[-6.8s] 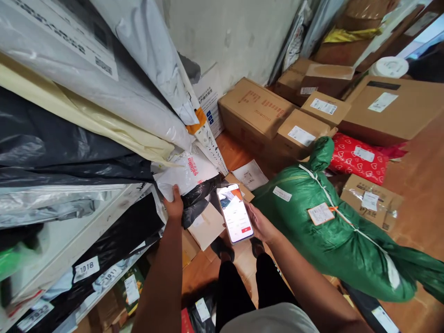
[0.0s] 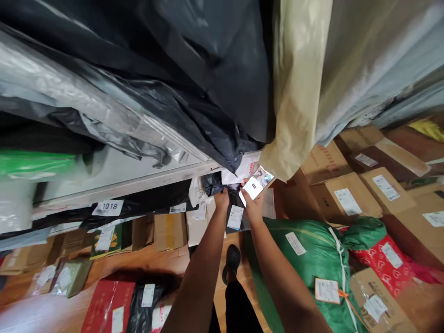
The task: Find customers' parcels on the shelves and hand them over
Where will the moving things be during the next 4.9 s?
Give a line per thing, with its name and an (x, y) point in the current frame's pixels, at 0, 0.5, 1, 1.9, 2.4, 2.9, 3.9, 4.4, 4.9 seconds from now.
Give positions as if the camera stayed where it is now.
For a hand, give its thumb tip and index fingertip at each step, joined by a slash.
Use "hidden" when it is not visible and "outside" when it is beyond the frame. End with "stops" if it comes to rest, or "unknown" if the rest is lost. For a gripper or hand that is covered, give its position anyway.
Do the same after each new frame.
smartphone: (257, 183) (249, 189) (245, 181) outside outside outside hidden hidden hidden
left hand: (226, 186)/(226, 183) (163, 198)/(145, 199) unknown
right hand: (243, 192)/(250, 182) (232, 201)/(250, 186) (230, 182)/(251, 176) unknown

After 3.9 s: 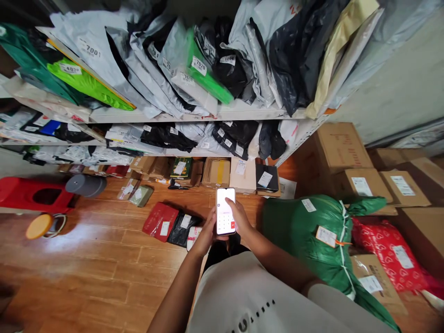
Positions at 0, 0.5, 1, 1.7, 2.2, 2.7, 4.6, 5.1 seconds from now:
smartphone: (225, 211) (224, 216) (179, 231) (66, 311) (119, 319) (154, 301) (186, 256) (187, 255)
left hand: (217, 212)/(219, 204) (215, 220)/(218, 209) (169, 244)/(176, 220) outside/(83, 282) (99, 332)/(132, 294) (143, 278)/(149, 274) unknown
right hand: (226, 199)/(225, 202) (222, 215)/(227, 208) (184, 244)/(182, 226) (55, 327)/(72, 302) outside/(129, 305) (155, 308)/(164, 293) (183, 261)/(192, 251) (185, 261)/(193, 251)

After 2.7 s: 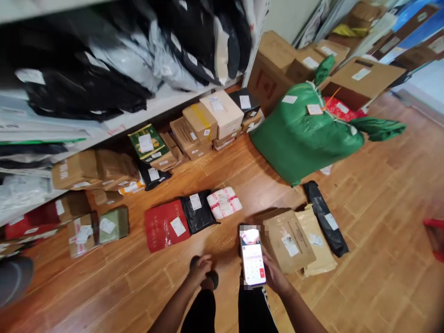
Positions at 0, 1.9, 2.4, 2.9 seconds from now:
smartphone: (253, 256) (226, 221) stops
right hand: (263, 256)/(253, 242) (228, 226)/(228, 213) (229, 225)/(228, 213) (228, 229)/(228, 214)

